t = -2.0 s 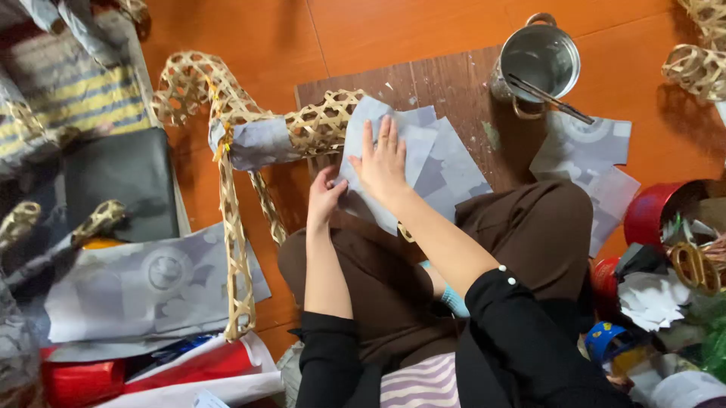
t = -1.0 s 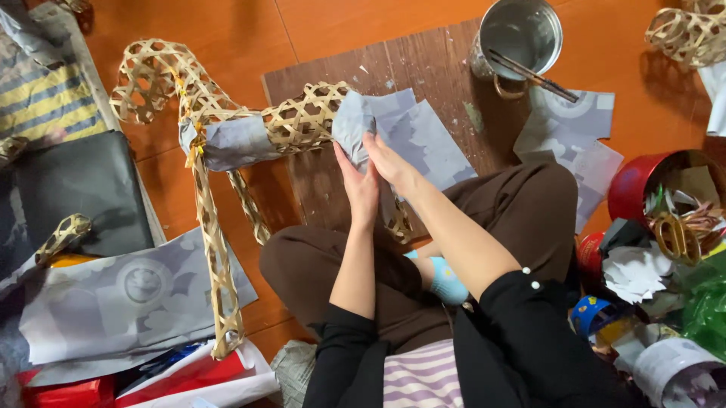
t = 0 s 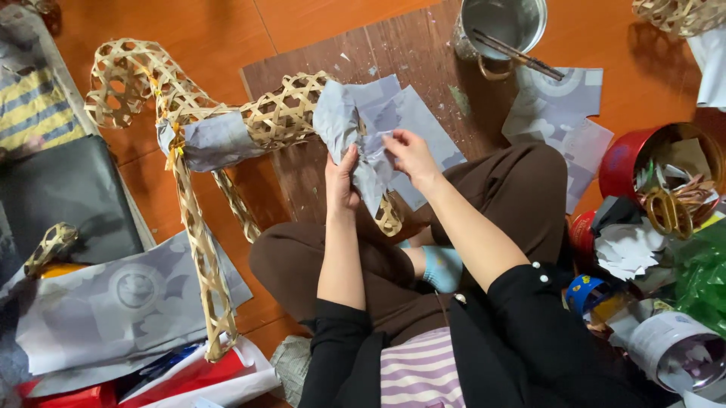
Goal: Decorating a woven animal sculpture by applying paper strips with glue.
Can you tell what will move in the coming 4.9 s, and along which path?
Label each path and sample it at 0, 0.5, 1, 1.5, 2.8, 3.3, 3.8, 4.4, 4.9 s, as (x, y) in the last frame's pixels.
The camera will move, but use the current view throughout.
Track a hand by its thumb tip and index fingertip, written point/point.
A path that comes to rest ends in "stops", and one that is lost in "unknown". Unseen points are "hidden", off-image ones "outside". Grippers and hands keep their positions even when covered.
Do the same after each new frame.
woven bamboo horse frame: (244, 128) (225, 132) (221, 133) (220, 132) (198, 93) (182, 86) stops
grey patterned paper sheet: (354, 138) (331, 138) (322, 134) (323, 131) (287, 105) (275, 110) stops
pair of glue sticks: (518, 54) (521, 38) (474, 86) (389, 175) (459, 140) (444, 142) (539, 33) (523, 70) (388, 182)
grey patterned paper sheet: (425, 136) (425, 136) (425, 136) (425, 136) (425, 136) (425, 136) (423, 145) (403, 141) (373, 146)
left hand: (353, 147)/(344, 136) (327, 144)/(333, 138) (319, 143)/(332, 136) (324, 145)/(333, 136) (288, 118)/(265, 101) (404, 177)/(379, 178) (371, 171)/(363, 168) (363, 165)/(357, 164) (377, 174)/(372, 165)
right hand: (386, 138)/(383, 136) (542, 61)/(540, 50) (488, 135)/(486, 116) (438, 205)/(420, 184) (462, 175)/(461, 154) (455, 177)/(453, 170) (542, 71)/(540, 70) (508, 111)/(497, 107) (434, 216)/(416, 186)

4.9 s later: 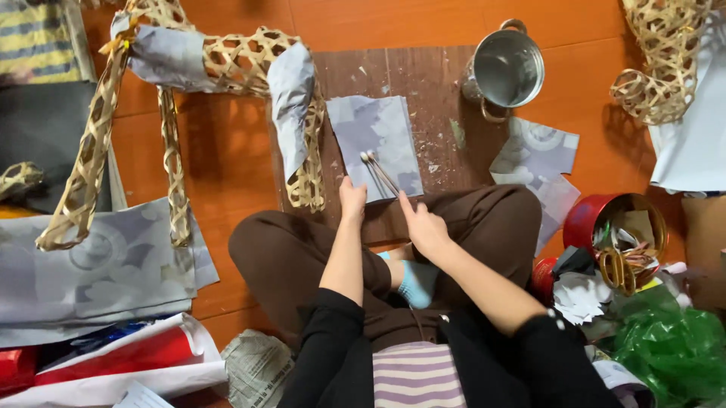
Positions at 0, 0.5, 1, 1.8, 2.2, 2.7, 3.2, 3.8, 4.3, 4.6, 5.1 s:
woven bamboo horse frame: (206, 62) (206, 62) (206, 62) (206, 62) (206, 62) (206, 62) (206, 62) (206, 62) (206, 62) (203, 29) outside
pair of glue sticks: (385, 177) (371, 158) (409, 200) (357, 107) (397, 115) (413, 118) (491, 57) (504, 79) stops
grey patterned paper sheet: (373, 145) (370, 140) (369, 136) (366, 135) (366, 137) (370, 137) (371, 137) (372, 120) (398, 145) (408, 157) (424, 166)
left hand: (365, 183)/(361, 174) (359, 172)/(365, 175) (358, 176)/(358, 173) (356, 178)/(354, 176) (358, 178)/(356, 176) (357, 178)/(354, 175) (362, 175)/(359, 171) (360, 151)/(359, 152) (104, 179)/(74, 178) (54, 145)/(36, 144) (313, 30)/(308, 20)
right hand: (417, 224)/(404, 193) (401, 201)/(396, 175) (427, 240)/(420, 212) (373, 141)/(370, 114) (413, 152)/(408, 136) (434, 157)/(427, 139) (470, 110)/(470, 103) (415, 147)/(413, 129) (446, 134)/(446, 126) (460, 135)/(460, 127) (474, 143)/(477, 137)

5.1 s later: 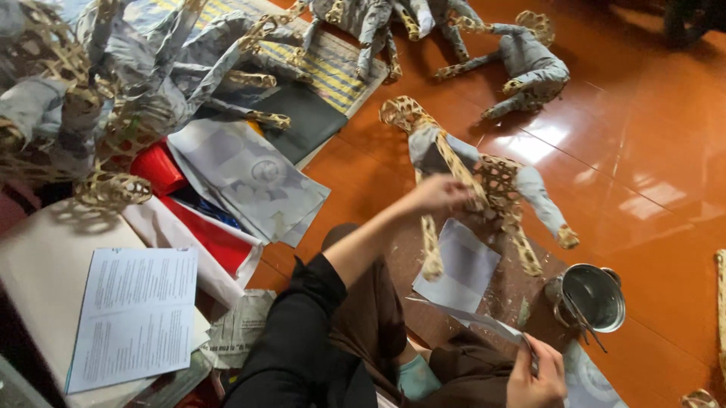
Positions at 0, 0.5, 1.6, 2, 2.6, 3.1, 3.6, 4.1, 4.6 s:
woven bamboo horse frame: (476, 170) (460, 193) (442, 186) (445, 188) (451, 193) (451, 198) (444, 201) (444, 200) (445, 195)
grey patterned paper sheet: (476, 321) (494, 363) (413, 212) (413, 209) (412, 218) (410, 228) (406, 227) (400, 220) (405, 205)
left hand: (472, 195)/(473, 191) (426, 278)/(430, 287) (407, 192)/(409, 185) (412, 204)/(417, 191) (410, 204)/(417, 191) (410, 202)/(413, 187) (409, 211)/(402, 200) (412, 213)/(403, 198) (407, 208)/(398, 194)
right hand: (524, 340)/(529, 336) (571, 381)/(574, 366) (416, 193)/(422, 196) (406, 203)/(409, 188) (397, 226)/(416, 206) (406, 227)/(408, 228) (415, 220)/(409, 223) (415, 236)/(417, 230) (433, 244)/(396, 235)

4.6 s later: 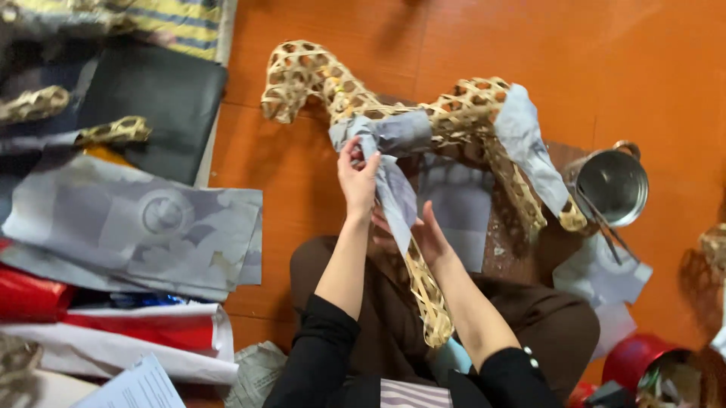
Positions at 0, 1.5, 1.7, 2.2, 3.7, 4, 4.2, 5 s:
woven bamboo horse frame: (425, 127) (443, 141) (437, 149) (417, 129) (476, 212) (515, 187) (463, 63) (344, 242)
grey patterned paper sheet: (389, 187) (391, 186) (389, 195) (379, 186) (418, 213) (418, 213) (418, 213) hidden
left hand: (378, 154)/(359, 138) (383, 189)/(381, 175) (392, 177)/(394, 169) (388, 176)/(398, 166) (425, 256)/(408, 229) (397, 267)/(371, 219) (407, 266)/(393, 208) outside/(647, 365)
right hand: (432, 202)/(382, 202) (401, 236)/(408, 201) (407, 246)/(406, 208) (349, 169)/(363, 132) (491, 280)/(459, 251) (605, 352)/(561, 306) (490, 257)/(482, 236) (437, 264)/(431, 252)

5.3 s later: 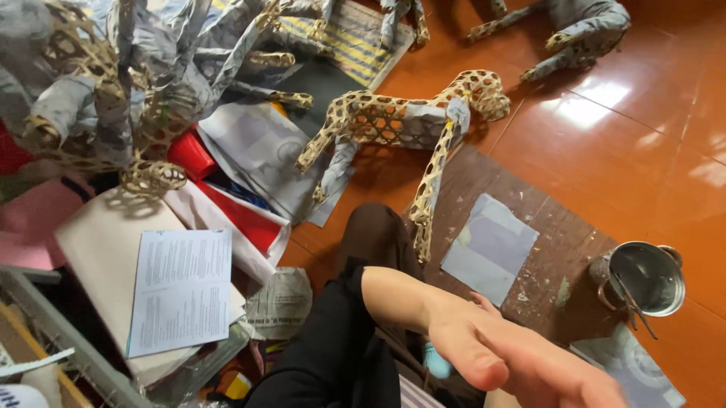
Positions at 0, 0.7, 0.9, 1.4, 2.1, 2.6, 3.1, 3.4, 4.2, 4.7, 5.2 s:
grey patterned paper sheet: (490, 249) (490, 249) (490, 249) (490, 249) (493, 265) (495, 266) (491, 266) (483, 277) (485, 303) stops
left hand: (481, 363)/outside (474, 381)/outside (464, 372)/outside (449, 274)/(450, 269) (453, 276)/(449, 259) (456, 280)/(451, 266) (456, 278)/(457, 273) (460, 290)/(469, 294) (454, 299)/(453, 297) stops
right hand: (464, 328)/(462, 319) (464, 319)/(462, 311) (469, 313)/(466, 307) (477, 312)/(479, 303) (451, 299)/(468, 277) (469, 296)/(468, 288) (450, 290)/(451, 279) (455, 285)/(453, 279) (445, 305)/(450, 297) stops

